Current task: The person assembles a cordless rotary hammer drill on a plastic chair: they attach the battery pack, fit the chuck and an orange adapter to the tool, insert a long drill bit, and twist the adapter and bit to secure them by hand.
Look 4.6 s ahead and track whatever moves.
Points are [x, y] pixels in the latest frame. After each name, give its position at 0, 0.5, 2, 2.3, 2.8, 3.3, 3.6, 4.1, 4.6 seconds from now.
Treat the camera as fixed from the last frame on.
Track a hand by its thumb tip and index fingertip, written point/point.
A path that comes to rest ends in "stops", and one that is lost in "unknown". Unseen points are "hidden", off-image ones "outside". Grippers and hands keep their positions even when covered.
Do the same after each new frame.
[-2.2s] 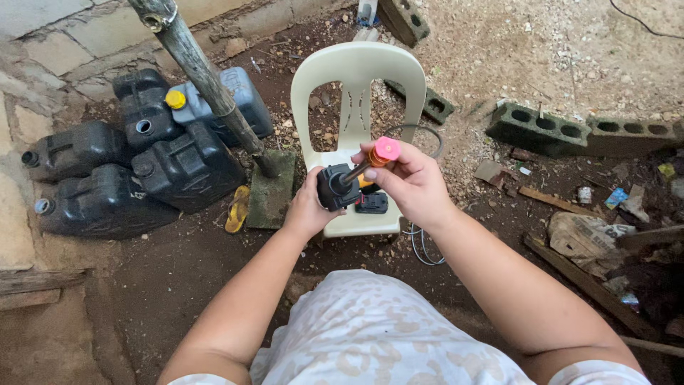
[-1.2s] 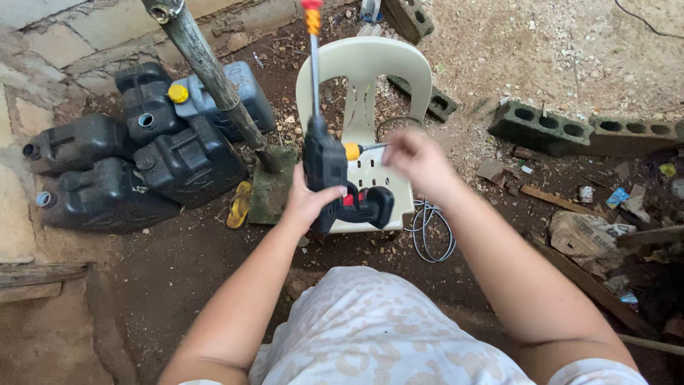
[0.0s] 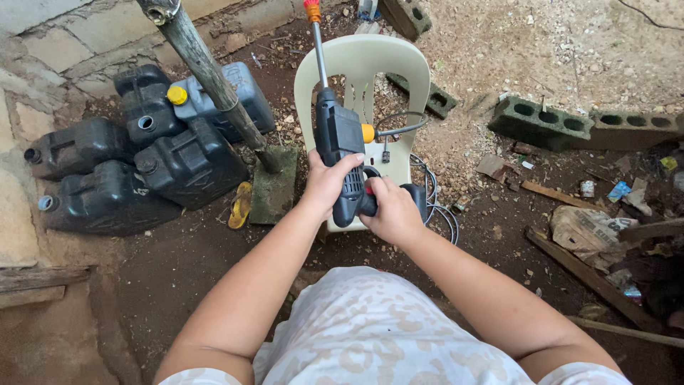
black cordless gun-shaped tool with metal lance: [340, 137] [339, 138] [324, 142] [322, 143] [325, 144] [322, 131] [333, 120] [347, 112] [349, 98]
long grey hose: [437, 209] [437, 209] [437, 209] [437, 209] [437, 209] [437, 209] [473, 163] [464, 179] [463, 185]
left hand: [358, 157]/[334, 149] [356, 157]/[333, 151] [337, 161]/[326, 144] [332, 155]/[327, 144] [346, 179]/[308, 180] [349, 169]/[352, 163] [353, 165]/[360, 161] [365, 172]/[367, 168] [367, 160]/[361, 155]
right hand: [364, 216]/[370, 188] [365, 215]/[371, 188] [389, 167]/[397, 153] [393, 177]/[391, 164] [385, 177]/[390, 172] [384, 176]/[392, 166] [404, 128]/[405, 104] [408, 128]/[406, 122] [411, 122]/[414, 102]

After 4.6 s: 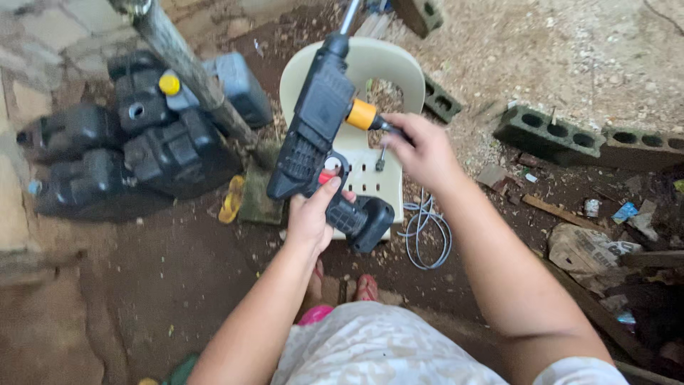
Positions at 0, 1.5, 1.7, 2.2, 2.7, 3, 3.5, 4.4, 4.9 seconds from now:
black cordless gun-shaped tool with metal lance: [320, 112] [297, 109] [305, 116] [314, 126] [283, 119] [266, 128] [259, 106] [260, 15] [280, 16]
black battery pack with red button: [357, 205] [357, 205] [357, 205] [363, 197] [355, 185] [375, 185] [369, 202] [363, 201] [361, 200]
long grey hose: [425, 225] [401, 189] stops
left hand: [335, 180]/[331, 174] [306, 172]/[301, 161] [312, 173]/[308, 163] [321, 176]/[319, 170] [302, 166]/[306, 162] [297, 143]/[294, 143] [294, 111]/[294, 112] [338, 100]/[310, 65] [357, 112]/[332, 70]
right hand: [386, 142]/[389, 121] [404, 204]/[412, 194] [388, 234]/[393, 220] [340, 221]/[343, 205] [349, 195]/[360, 182] [407, 185]/[391, 184] [420, 202]/[382, 186] [427, 178]/[375, 169] [417, 174]/[372, 170]

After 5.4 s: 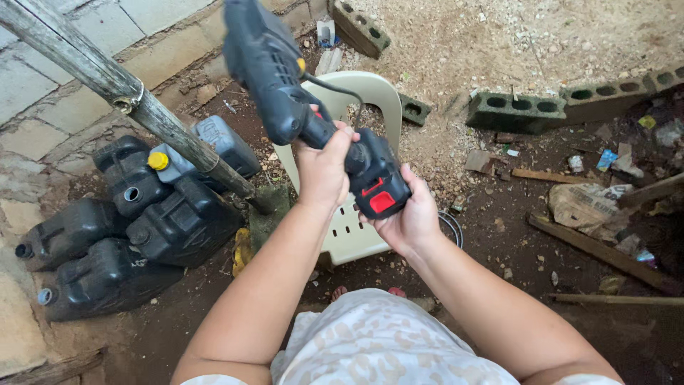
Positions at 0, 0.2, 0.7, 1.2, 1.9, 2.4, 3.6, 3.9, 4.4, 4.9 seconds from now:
black cordless gun-shaped tool with metal lance: [265, 66] [264, 70] [275, 78] [291, 70] [350, 86] [340, 88] [376, 179] [371, 251] [353, 258] [322, 259]
black battery pack with red button: [379, 186] [368, 192] [356, 197] [356, 197] [377, 223] [391, 218] [341, 287] [279, 256] [258, 236] [236, 227]
left hand: [347, 131]/[318, 109] [343, 135]/[319, 112] [341, 153]/[320, 124] [344, 136]/[329, 114] [383, 161]/[360, 148] [386, 157]/[372, 156] [366, 249]/[351, 216] [323, 291]/[336, 260] [291, 287]/[313, 263] [260, 278]/[284, 258]
right hand: [407, 165]/[371, 168] [399, 170]/[364, 170] [390, 179]/[363, 168] [389, 183]/[357, 167] [386, 207]/[359, 207] [396, 203]/[364, 210] [365, 286]/[353, 286] [382, 292]/[378, 290] [406, 222]/[400, 222] [378, 228]/[374, 230]

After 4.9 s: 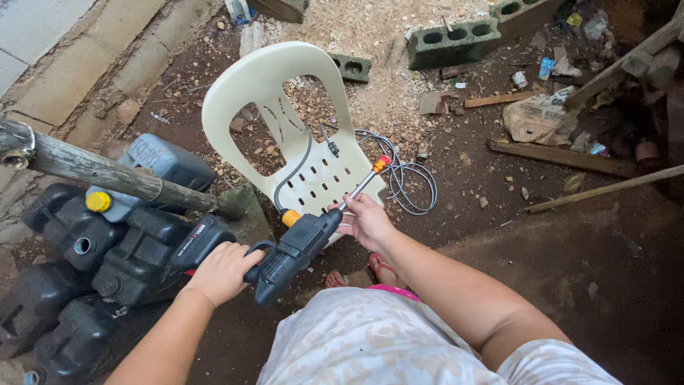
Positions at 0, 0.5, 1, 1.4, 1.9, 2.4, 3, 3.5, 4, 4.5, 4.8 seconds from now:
black cordless gun-shaped tool with metal lance: [301, 244] [302, 242] [311, 240] [326, 223] [343, 179] [318, 156] [292, 139] [286, 133] [285, 129] [277, 115] [239, 74]
black battery pack with red button: [199, 242] [201, 241] [210, 241] [224, 236] [264, 243] [302, 232] [304, 244] [312, 246] [313, 251] [328, 232] [336, 183]
left hand: [245, 283]/[262, 255] [246, 282]/[267, 250] [257, 282]/[273, 252] [276, 272]/[293, 236] [318, 241]/[311, 210] [315, 206]/[301, 190] [291, 194]/[285, 179] [286, 190]/[290, 181] [254, 167]/[287, 176] [288, 165]/[291, 160] [299, 123]/[277, 112]
right hand: [347, 196]/[345, 199] [348, 196]/[346, 198] [355, 190]/[352, 193] [373, 166]/[362, 171] [373, 132]/[364, 126] [343, 107]/[348, 112] [338, 81]/[330, 90] [328, 77]/[322, 81] [321, 103]/[315, 129] [332, 90]/[327, 94] [337, 129]/[339, 106]

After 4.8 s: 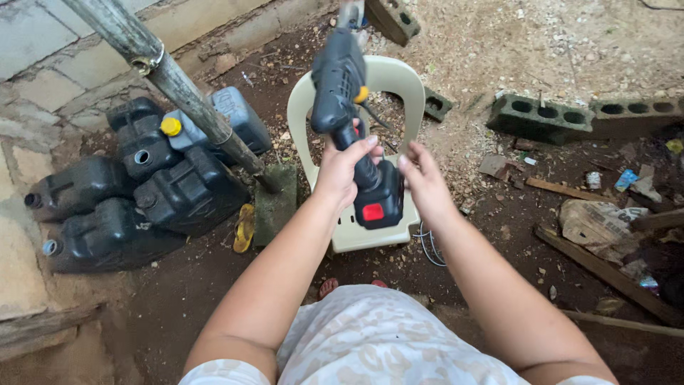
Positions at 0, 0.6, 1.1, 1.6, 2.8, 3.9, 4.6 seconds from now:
black cordless gun-shaped tool with metal lance: [339, 80] [325, 77] [334, 70] [341, 76] [427, 71] [431, 65] [416, 69]
black battery pack with red button: [379, 207] [389, 197] [388, 193] [389, 195] [374, 180] [370, 168] [365, 168]
left hand: [371, 142]/[355, 124] [382, 135]/[361, 130] [380, 125]/[355, 115] [382, 124]/[363, 119] [393, 208]/[369, 162] [388, 190]/[382, 180] [385, 185]/[379, 178]
right hand: [401, 160]/[411, 141] [386, 204]/[399, 167] [384, 197]/[405, 166] [383, 200]/[408, 170] [380, 167]/[386, 144] [393, 125]/[407, 107] [385, 121]/[395, 106]

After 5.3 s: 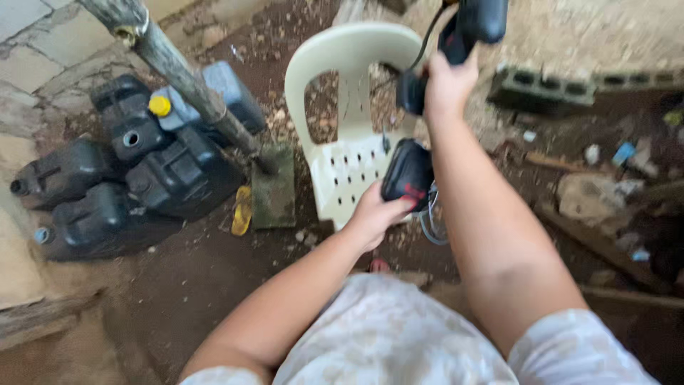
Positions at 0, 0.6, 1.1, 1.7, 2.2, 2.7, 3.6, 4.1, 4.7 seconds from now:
black cordless gun-shaped tool with metal lance: [472, 21] [490, 53] [488, 102] [473, 114] [465, 115] [460, 127] [391, 193] [366, 192] [349, 199]
black battery pack with red button: [407, 174] [367, 177] [369, 181] [370, 193] [380, 189] [334, 211] [342, 218] [342, 216] hidden
left hand: [409, 211]/[405, 195] [360, 210]/[360, 182] [347, 195]/[357, 177] [385, 233]/[356, 175] [373, 222]/[372, 171] [333, 200]/[334, 205] [339, 213]/[330, 211] [336, 204]/[323, 204] [366, 199]/[337, 179]
right hand: [436, 41]/[458, 20] [456, 107]/[452, 108] [483, 124]/[474, 122] [479, 137]/[468, 136] [476, 135]/[464, 135] [448, 172]/[445, 169] [405, 237]/[406, 221] [398, 230]/[394, 204] [387, 236]/[376, 211]

